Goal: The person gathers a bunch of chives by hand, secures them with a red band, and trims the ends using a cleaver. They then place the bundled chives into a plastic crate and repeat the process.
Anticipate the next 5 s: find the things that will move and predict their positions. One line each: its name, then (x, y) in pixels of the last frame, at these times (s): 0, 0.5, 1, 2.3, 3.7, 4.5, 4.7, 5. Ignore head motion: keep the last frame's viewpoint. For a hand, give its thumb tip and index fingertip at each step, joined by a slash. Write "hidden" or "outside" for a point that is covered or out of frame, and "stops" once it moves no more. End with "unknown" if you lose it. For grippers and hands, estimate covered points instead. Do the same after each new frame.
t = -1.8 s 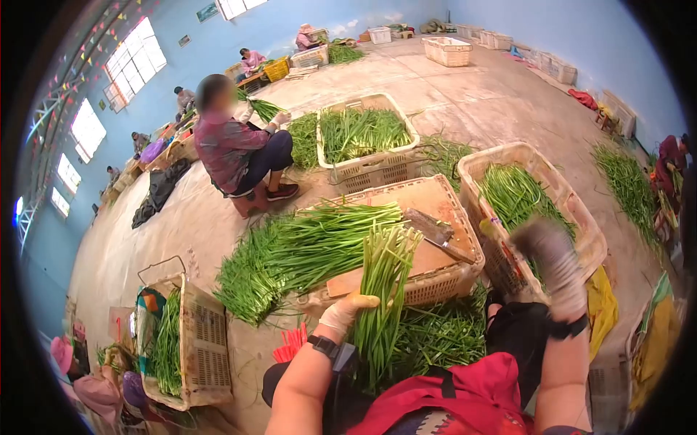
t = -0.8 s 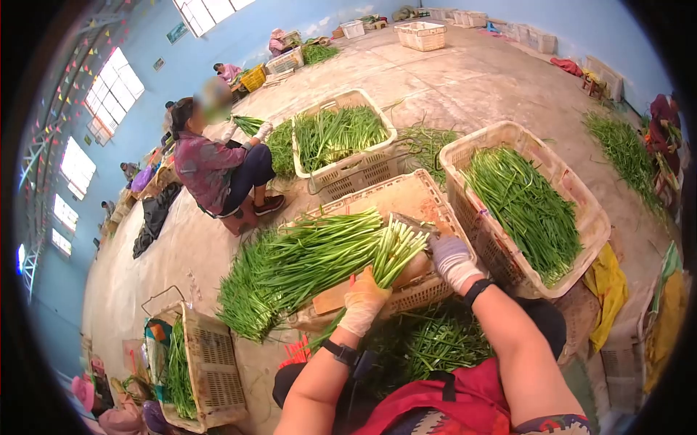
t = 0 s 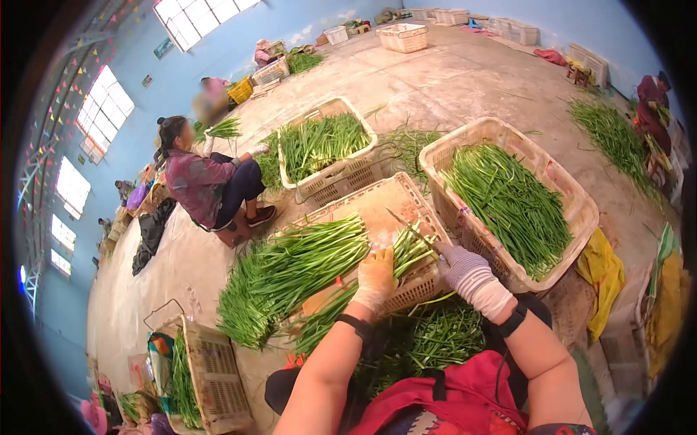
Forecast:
bunch of green chives: (357, 291) (360, 298) (361, 299) (348, 293) (338, 326) (311, 371) (276, 389) (246, 415)
cleaver: (414, 232) (428, 230) (422, 240) (409, 229) (408, 229) (395, 253) (408, 239) (408, 239)
left hand: (395, 281)/(388, 249) (414, 271)/(396, 244) (423, 265)/(396, 246) (408, 260)/(396, 249) (348, 326)/(333, 294) (320, 360)/(306, 337) (234, 353)/(229, 340) (240, 396)/(217, 392)
right hand: (443, 260)/(441, 244) (452, 250)/(450, 237) (451, 265)/(447, 250) (425, 253)/(428, 247) (433, 248)/(426, 242) (401, 300)/(409, 311) (436, 346)/(439, 332) (346, 416)/(329, 403)

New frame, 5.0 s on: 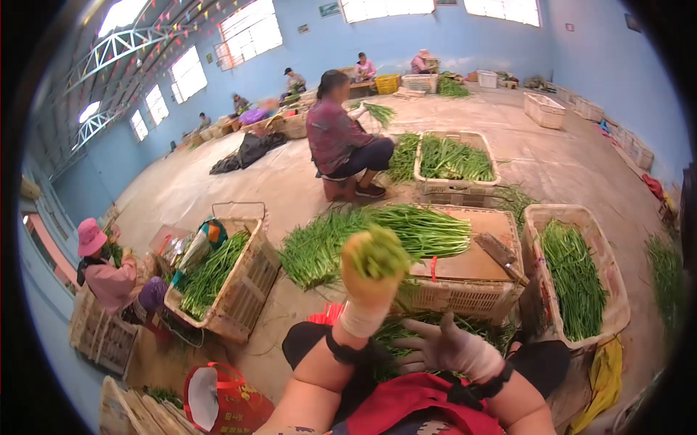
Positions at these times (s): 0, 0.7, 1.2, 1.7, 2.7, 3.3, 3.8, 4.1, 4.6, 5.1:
bunch of green chives: (383, 272) (446, 268) (433, 279) (396, 270) (347, 259) (347, 266) (358, 268) (356, 263) (357, 265) (357, 271)
left hand: (394, 253)/(382, 239) (467, 343)/(476, 341) (423, 278)/(438, 277) (397, 251)/(399, 252) (298, 256)/(296, 248) (310, 260)/(307, 251) (315, 253)/(316, 249) stops
right hand: (445, 318)/(412, 321) (447, 278)/(438, 267) (427, 300)/(428, 282) (427, 312)/(430, 276) (452, 343)/(457, 321) (448, 310)/(449, 310) (438, 290)/(434, 283) (449, 305)/(442, 306) (457, 312)/(458, 312) (451, 307)/(454, 300)

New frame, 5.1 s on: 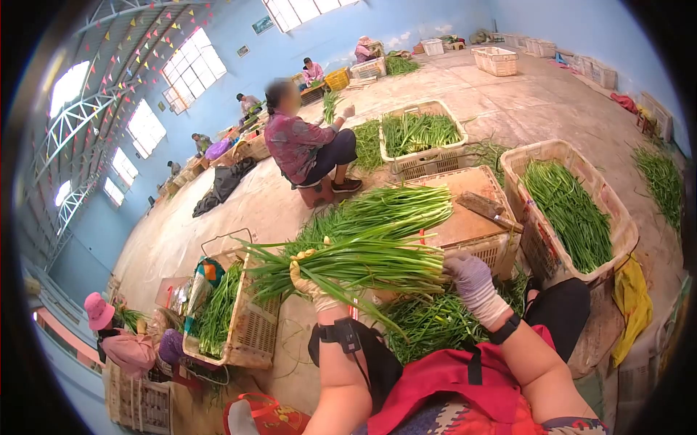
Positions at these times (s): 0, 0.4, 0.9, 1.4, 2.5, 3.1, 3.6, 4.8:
bunch of green chives: (343, 264) (347, 257) (342, 261) (352, 258) (338, 255) (323, 259) (339, 257) (337, 279)
left hand: (295, 261)/(297, 258) (297, 257)/(300, 256) (298, 259)/(300, 254) (301, 265)/(306, 261) (319, 249)/(327, 246) (299, 257)/(297, 249) (334, 251)/(337, 247) (301, 272)/(301, 276)
right hand: (446, 274)/(446, 266) (462, 298)/(462, 283) (450, 285)/(455, 284) (401, 296)/(399, 284) (395, 272)/(384, 263) (465, 300)/(464, 289) (361, 246)/(356, 238) (440, 271)/(439, 253)

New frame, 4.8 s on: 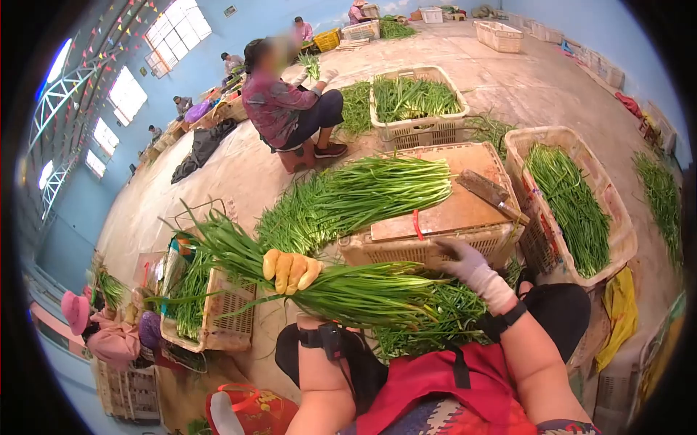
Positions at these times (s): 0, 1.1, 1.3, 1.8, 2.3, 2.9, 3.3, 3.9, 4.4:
bunch of green chives: (316, 283) (307, 278) (315, 275) (313, 263) (312, 260) (319, 264) (307, 263) (295, 268) (300, 268)
left hand: (270, 274)/(271, 279) (287, 292)/(286, 279) (266, 279)/(268, 271) (278, 260)/(277, 255) (285, 255)/(282, 244) (277, 256)/(276, 256) (258, 261)/(254, 253) (242, 275)/(238, 266) (252, 268)/(248, 262)
right hand: (438, 269)/(438, 246) (445, 282)/(438, 270) (443, 291)/(442, 290) (398, 287)/(411, 258) (417, 255)/(405, 232) (424, 279)/(427, 273) (420, 296)/(422, 286) (468, 297)/(472, 291) (403, 281)/(395, 277)

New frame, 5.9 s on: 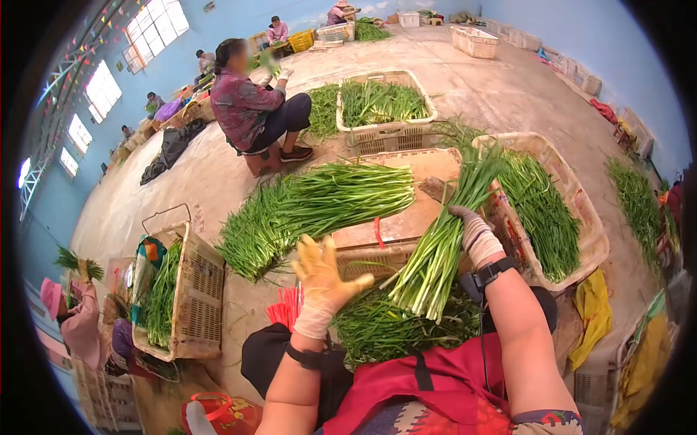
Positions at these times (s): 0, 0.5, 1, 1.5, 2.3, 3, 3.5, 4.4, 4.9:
bunch of green chives: (449, 231) (432, 242) (397, 242) (400, 243) (395, 250) (393, 246) (411, 237) (414, 255) (417, 259)
left hand: (357, 273)/(327, 243) (374, 276)/(394, 265) (388, 275)/(410, 268) (391, 277)/(418, 272) (379, 276)/(420, 271) (387, 277)/(419, 274) (418, 293)/(420, 280) (407, 284)/(425, 277) (413, 293)/(425, 288)
right hand: (451, 204)/(446, 209) (428, 214)/(424, 219) (415, 282)/(440, 255) (434, 284)/(434, 261) (431, 232)/(433, 215) (461, 295)/(461, 281) (430, 231)/(440, 204) (416, 304)/(439, 273) (425, 298)/(432, 281)

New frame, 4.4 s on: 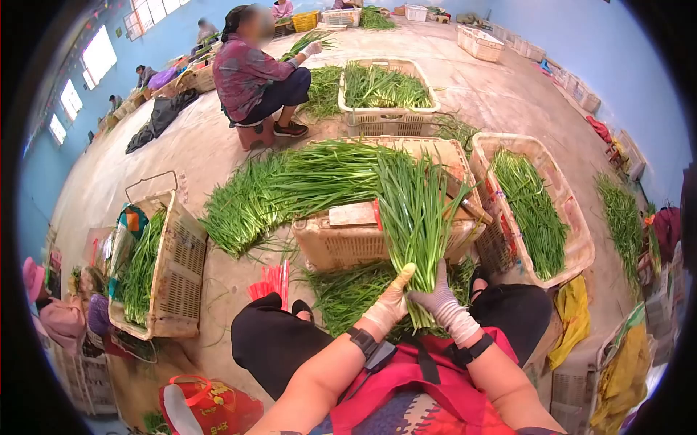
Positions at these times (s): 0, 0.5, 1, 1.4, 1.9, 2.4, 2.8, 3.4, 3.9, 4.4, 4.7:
left hand: (411, 266)/(426, 261) (414, 275)/(425, 272) (429, 285)/(434, 279) (431, 279)/(421, 266) (417, 274)/(425, 269) (410, 284)/(422, 277) (418, 289)/(421, 275) (391, 280)/(412, 273) (407, 281)/(414, 279) (395, 278)/(404, 276) (400, 272)/(417, 269)
right hand: (416, 287)/(439, 258) (425, 282)/(431, 266) (413, 317)/(428, 276) (418, 269)/(424, 239) (423, 232)/(428, 217) (467, 268)/(468, 246) (412, 235)/(413, 208) (460, 270)/(463, 261) (417, 278)/(437, 259) (413, 299)/(418, 264) (427, 276)/(430, 261)

